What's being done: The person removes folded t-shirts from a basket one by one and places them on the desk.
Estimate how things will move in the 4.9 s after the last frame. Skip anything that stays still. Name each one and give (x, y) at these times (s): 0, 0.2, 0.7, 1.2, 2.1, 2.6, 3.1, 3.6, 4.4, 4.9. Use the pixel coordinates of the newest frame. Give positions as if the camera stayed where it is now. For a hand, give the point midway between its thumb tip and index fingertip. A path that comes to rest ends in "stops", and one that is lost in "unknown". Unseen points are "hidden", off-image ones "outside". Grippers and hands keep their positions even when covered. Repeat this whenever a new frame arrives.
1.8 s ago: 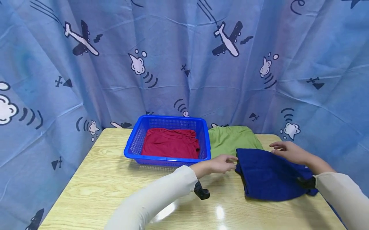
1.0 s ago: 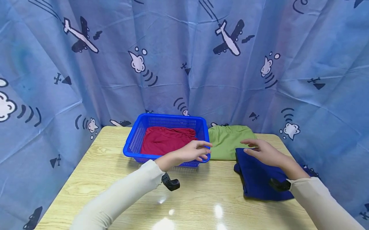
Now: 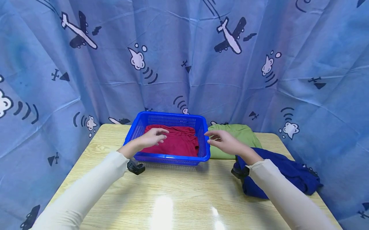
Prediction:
folded red t-shirt: (171, 142) (171, 142) (171, 142) (171, 142) (171, 142) (168, 141) (168, 142) (168, 141) (167, 135) (171, 132)
left hand: (175, 135) (169, 133) (161, 131) (159, 136) (160, 137) (164, 141) (161, 140) (159, 136) (156, 130) (158, 128)
right hand: (212, 138) (203, 136) (191, 134) (191, 133) (188, 137) (185, 144) (186, 139) (189, 135) (192, 129) (196, 125)

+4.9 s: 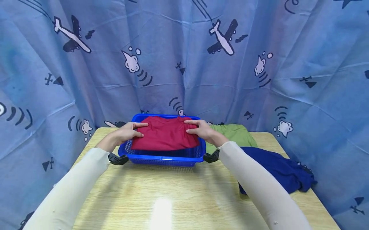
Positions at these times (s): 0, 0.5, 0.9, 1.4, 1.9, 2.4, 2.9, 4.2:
folded red t-shirt: (165, 134) (171, 131) (176, 130) (183, 130) (192, 131) (202, 134) (217, 137) (244, 153)
left hand: (153, 130) (157, 128) (160, 127) (167, 127) (175, 127) (184, 130) (198, 134) (222, 151)
right hand: (191, 126) (197, 124) (201, 124) (209, 123) (219, 124) (229, 128) (245, 131) (271, 147)

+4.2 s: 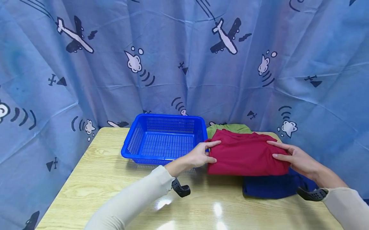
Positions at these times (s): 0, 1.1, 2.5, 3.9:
folded red t-shirt: (248, 153) (243, 174) (233, 180) (234, 180)
left hand: (225, 151) (219, 173) (211, 180) unknown
right hand: (275, 148) (268, 165) (259, 179) unknown

